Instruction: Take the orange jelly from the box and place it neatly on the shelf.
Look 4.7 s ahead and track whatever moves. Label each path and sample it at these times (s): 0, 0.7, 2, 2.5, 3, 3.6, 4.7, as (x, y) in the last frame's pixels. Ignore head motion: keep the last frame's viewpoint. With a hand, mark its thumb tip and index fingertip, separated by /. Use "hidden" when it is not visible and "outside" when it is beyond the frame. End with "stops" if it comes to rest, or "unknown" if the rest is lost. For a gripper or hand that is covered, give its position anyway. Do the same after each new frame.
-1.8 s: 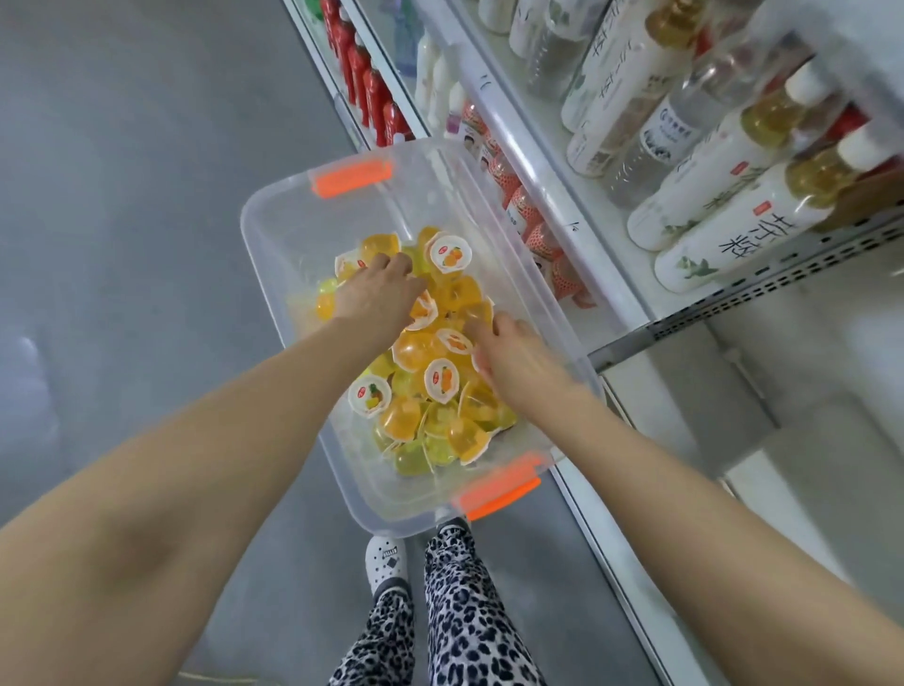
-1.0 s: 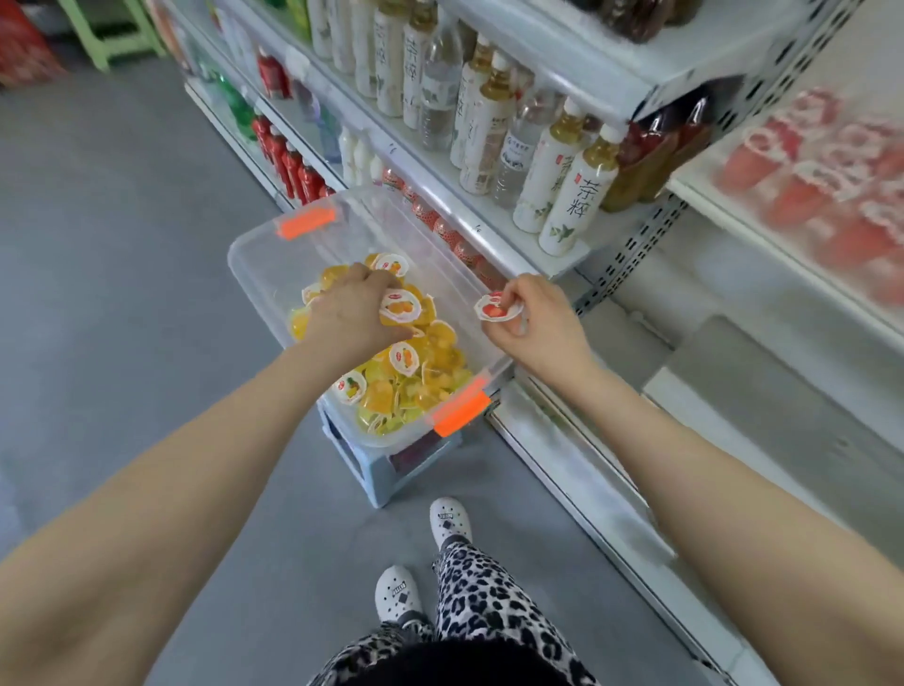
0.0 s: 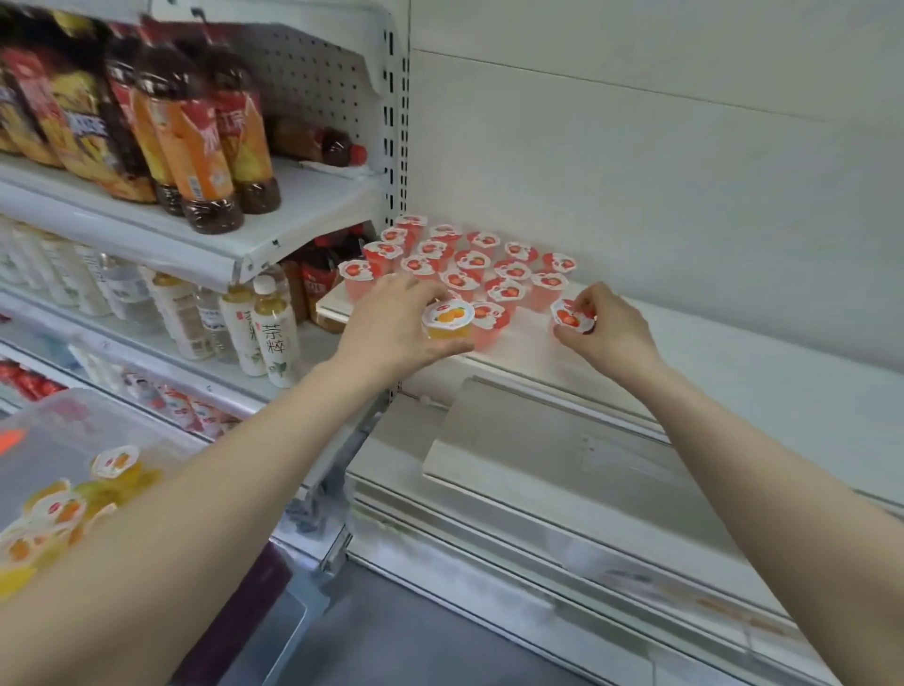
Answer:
red jelly cup: (571, 317) (548, 307) (536, 302) stops
orange jelly cup: (448, 318) (508, 322) (525, 338) stops
orange jelly cup: hidden hidden hidden hidden hidden (87, 522) (140, 489)
orange jelly cup: hidden hidden hidden hidden (48, 510) (48, 510) (23, 501)
left hand: (474, 343)/(448, 299) (531, 343)/(505, 297) (418, 316)/(404, 278) (67, 445)/(48, 408) (0, 552)/outside (14, 567)/(3, 535) (38, 516)/(30, 489)
right hand: (556, 328)/(576, 313) (545, 313)/(555, 288) (493, 296)/(503, 257) (228, 425)/(239, 373) (134, 521)/(125, 488) (76, 540)/(90, 503) (136, 513)/(130, 478)

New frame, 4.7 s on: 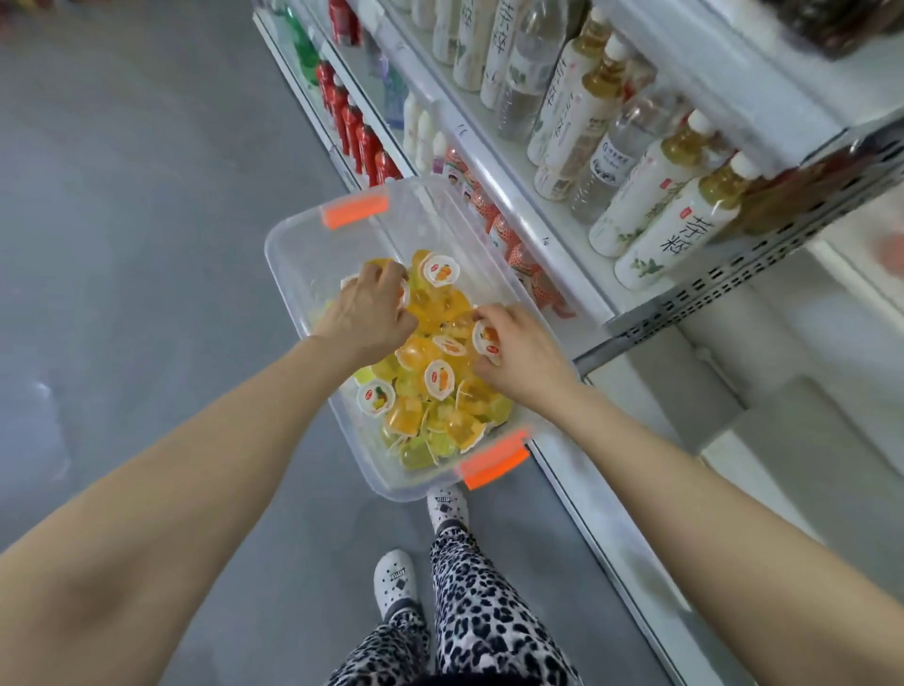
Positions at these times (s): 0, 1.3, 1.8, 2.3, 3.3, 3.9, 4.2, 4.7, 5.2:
orange jelly cup: (486, 338) outside outside outside outside stops
orange jelly cup: (400, 294) outside outside outside outside outside stops
left hand: (405, 314)/(401, 280) outside outside outside outside outside (717, 337)/(723, 264) (382, 340)/(376, 307) (366, 338)/(368, 312)
right hand: (476, 361)/(477, 318) outside outside outside outside outside (872, 416)/outside (490, 368)/(484, 327) (461, 304)/(424, 265)

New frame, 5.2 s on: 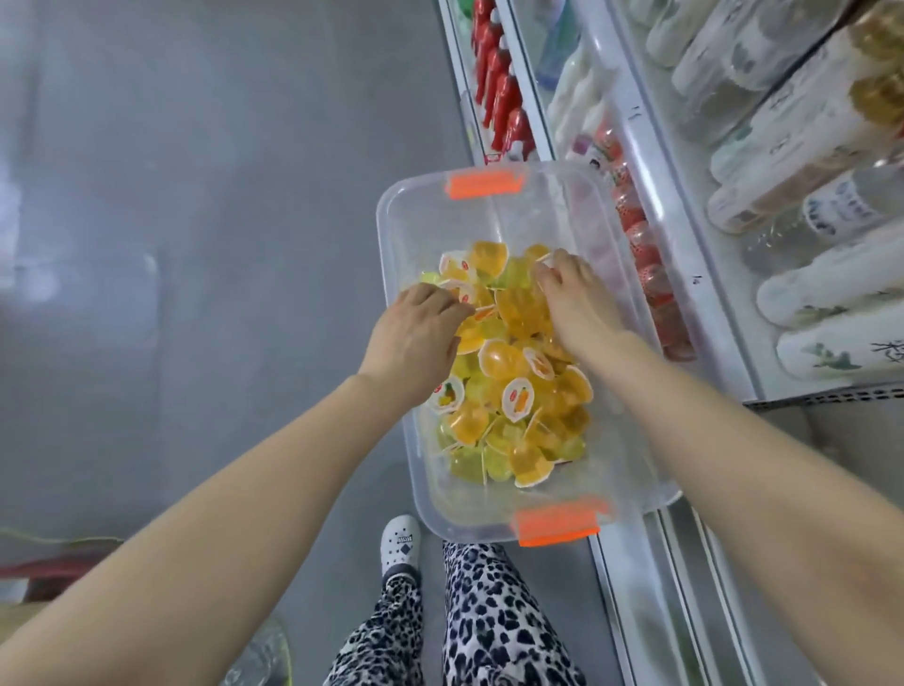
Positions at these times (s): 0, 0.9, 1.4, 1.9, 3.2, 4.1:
orange jelly cup: (544, 265) (589, 364) (649, 419) outside outside outside
orange jelly cup: hidden (493, 318) (504, 357) (818, 560) hidden outside
left hand: (457, 337)/(466, 308) (490, 373)/(505, 334) (495, 392)/(518, 335) (830, 629)/(852, 514) unknown
right hand: (568, 324)/(541, 266) (590, 368)/(586, 343) (624, 423)/(653, 376) outside outside unknown

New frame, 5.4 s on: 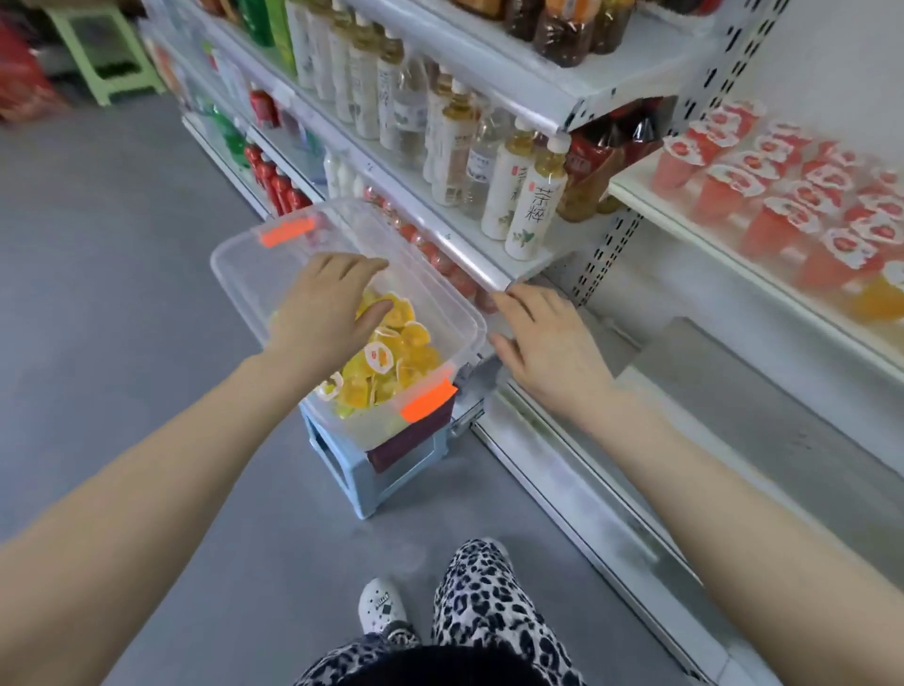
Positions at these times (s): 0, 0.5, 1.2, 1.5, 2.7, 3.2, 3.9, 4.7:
orange jelly cup: (379, 358) (379, 355) (395, 316) (394, 314) (608, 276) outside outside outside
orange jelly cup: hidden hidden hidden (327, 315) (510, 285) outside outside outside
left hand: (385, 300)/(376, 265) (310, 328)/(304, 302) (318, 324)/(334, 307) (316, 339)/(329, 326) (529, 309)/(512, 268) outside outside outside
right hand: (496, 333)/(501, 301) (381, 356)/(367, 330) (401, 323)/(383, 300) (400, 320)/(386, 299) (592, 294)/(606, 259) outside outside outside

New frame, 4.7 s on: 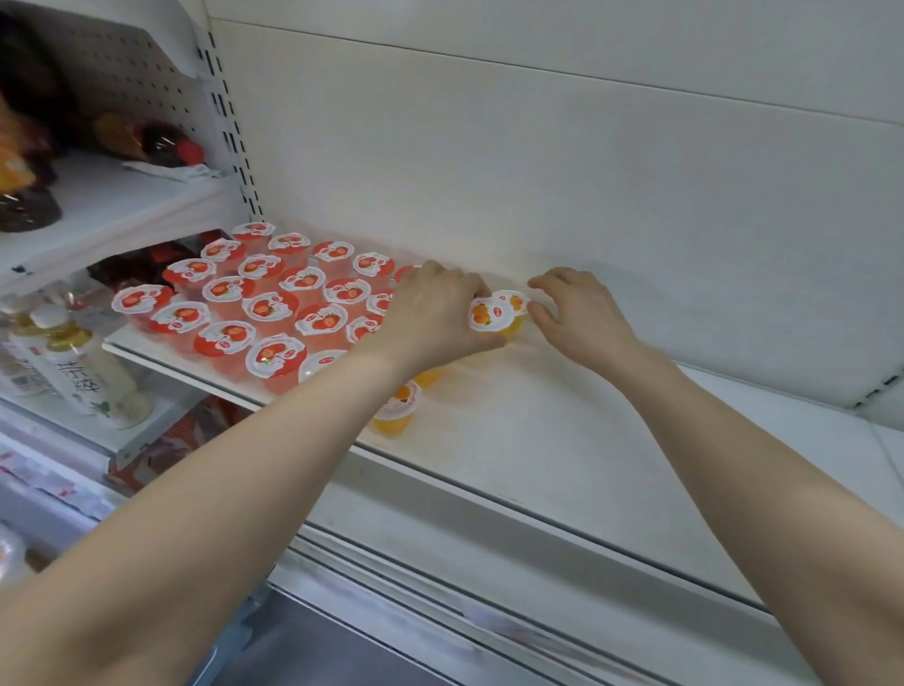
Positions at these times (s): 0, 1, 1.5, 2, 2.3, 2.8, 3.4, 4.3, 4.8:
orange jelly cup: (490, 315) (487, 336) stops
left hand: (504, 334)/(481, 302) (409, 326)/(401, 279) outside outside outside outside outside outside outside
right hand: (535, 305)/(536, 287) (473, 306)/(482, 278) (112, 409)/(145, 351) outside outside outside outside outside outside

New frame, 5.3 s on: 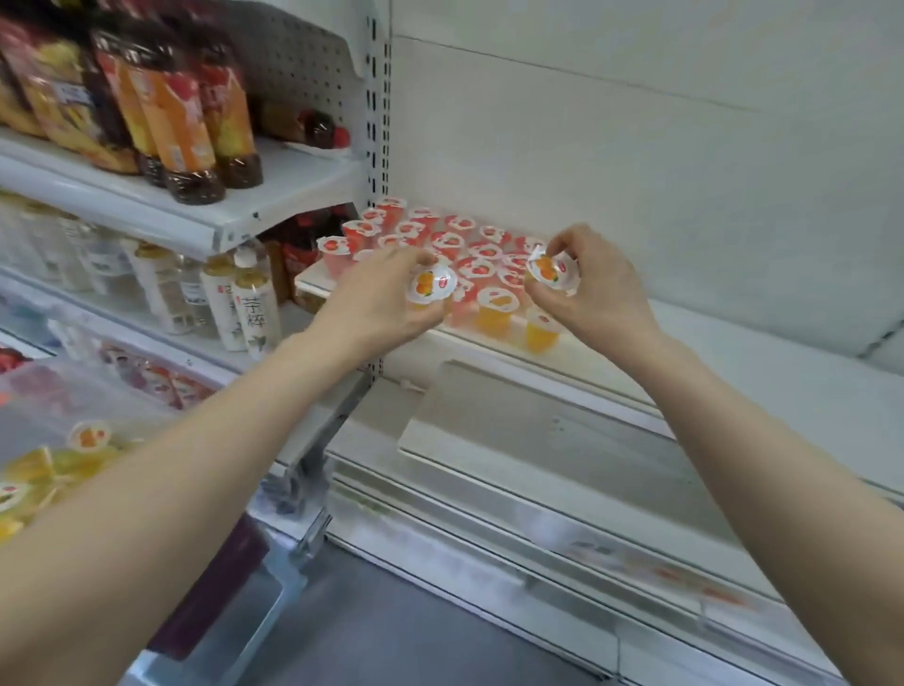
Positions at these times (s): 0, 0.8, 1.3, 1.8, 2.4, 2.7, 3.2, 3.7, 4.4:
orange jelly cup: (552, 272) (603, 315) (602, 313) (602, 313) (602, 313) (602, 313) hidden hidden hidden
orange jelly cup: (432, 283) (558, 292) (613, 299) (603, 335) (590, 344) (590, 344) hidden hidden hidden
left hand: (449, 301)/(434, 258) (573, 305)/(548, 272) (634, 313)/(599, 283) (616, 349)/(581, 319) (512, 316)/(494, 284) (330, 341)/(319, 309) (36, 518)/(23, 492) (7, 540)/(5, 517) (70, 545)/(56, 531)
right hand: (529, 283)/(550, 259) (597, 321)/(608, 305) (633, 297)/(628, 286) (643, 299)/(639, 282) (578, 295)/(577, 273) (429, 327)/(432, 290) (194, 475)/(176, 434) (147, 459)/(109, 453) (120, 464)/(106, 444)

